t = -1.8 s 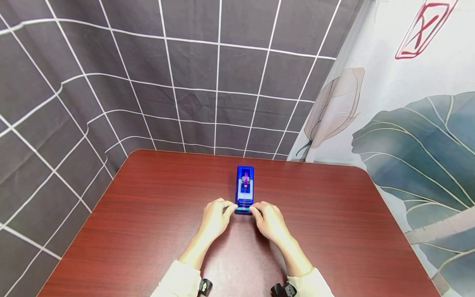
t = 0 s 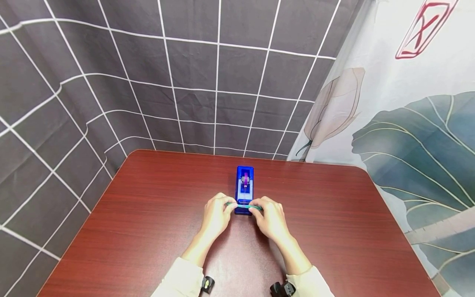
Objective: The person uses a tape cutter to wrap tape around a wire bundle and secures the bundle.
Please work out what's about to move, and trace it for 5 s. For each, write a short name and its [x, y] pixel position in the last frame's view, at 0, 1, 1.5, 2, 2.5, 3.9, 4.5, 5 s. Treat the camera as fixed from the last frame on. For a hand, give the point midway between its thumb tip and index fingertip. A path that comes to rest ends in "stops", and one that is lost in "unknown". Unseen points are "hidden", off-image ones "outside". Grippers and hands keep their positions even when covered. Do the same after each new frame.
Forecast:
teal wire bundle: [243, 206] [243, 205] [243, 206] [243, 207] [242, 211] [242, 223] stops
left hand: [239, 204] [240, 204] [242, 205] [241, 207] [240, 211] [237, 223] stops
right hand: [253, 209] [251, 208] [248, 209] [249, 210] [249, 213] [251, 227] stops

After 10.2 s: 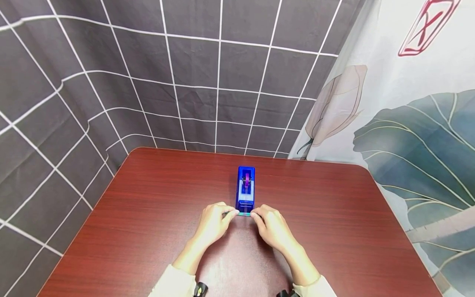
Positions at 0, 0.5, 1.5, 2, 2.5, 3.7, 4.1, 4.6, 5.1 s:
left hand: [240, 213] [241, 215] [240, 214] [239, 208] [240, 209] [240, 210] [240, 210] [248, 200] [249, 199]

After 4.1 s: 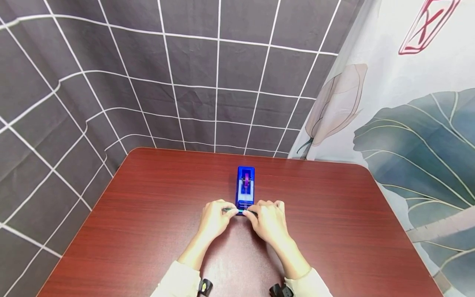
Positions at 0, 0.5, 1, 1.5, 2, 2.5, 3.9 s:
left hand: [240, 210] [248, 200] [249, 199] [247, 197] [247, 210] stops

